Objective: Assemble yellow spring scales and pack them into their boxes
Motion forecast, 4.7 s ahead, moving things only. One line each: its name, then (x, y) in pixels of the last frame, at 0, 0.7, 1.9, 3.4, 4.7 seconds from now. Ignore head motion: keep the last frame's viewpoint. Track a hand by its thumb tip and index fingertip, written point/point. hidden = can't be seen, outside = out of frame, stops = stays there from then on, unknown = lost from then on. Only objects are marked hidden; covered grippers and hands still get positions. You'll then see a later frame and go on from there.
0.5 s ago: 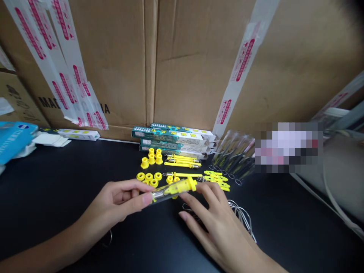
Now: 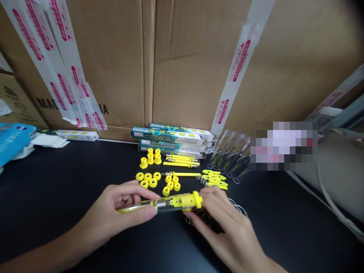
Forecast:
clear and yellow spring scale: (158, 205) (159, 210) (159, 214) stops
small yellow screw cap: (186, 199) (207, 208) (206, 213) stops
left hand: (157, 209)/(158, 203) (157, 216)/(160, 207) (157, 217)/(160, 210) (155, 216)/(160, 208) (156, 217)/(160, 211)
right hand: (191, 210)/(186, 207) (205, 211)/(201, 206) (209, 208)/(201, 214) (202, 215)/(203, 209) (202, 211)/(196, 211)

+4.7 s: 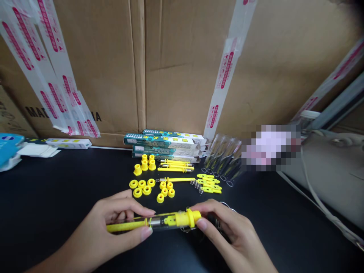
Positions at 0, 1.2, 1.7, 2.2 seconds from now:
clear and yellow spring scale: (150, 222) (150, 221) (158, 228) (168, 218)
small yellow screw cap: (197, 217) (197, 213) (203, 200) (213, 193)
left hand: (148, 227)/(153, 220) (148, 223)/(152, 218) (141, 268)/(156, 204) (120, 266)/(159, 212)
right hand: (195, 218)/(190, 218) (190, 222)/(185, 207) (202, 206)/(194, 196) (211, 197)/(207, 183)

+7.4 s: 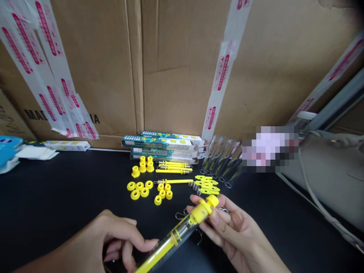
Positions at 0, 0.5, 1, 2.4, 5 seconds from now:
right hand: (207, 210)/(212, 204) (204, 208)/(205, 203) (205, 209)/(200, 195) (203, 209)/(209, 210) (205, 206)/(198, 191)

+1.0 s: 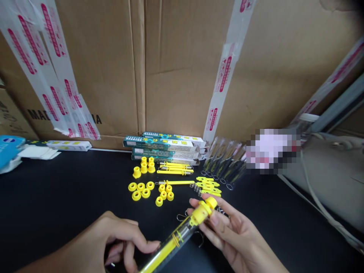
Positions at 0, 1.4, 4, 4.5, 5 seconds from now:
left hand: (142, 255)/(146, 261) (146, 260)/(154, 256) (143, 261)/(154, 258) (143, 260)/(153, 260) (141, 261)/(151, 262)
right hand: (207, 211)/(201, 196) (206, 211)/(211, 212) (207, 208)/(200, 193) (206, 210)/(203, 205) (209, 211)/(200, 187)

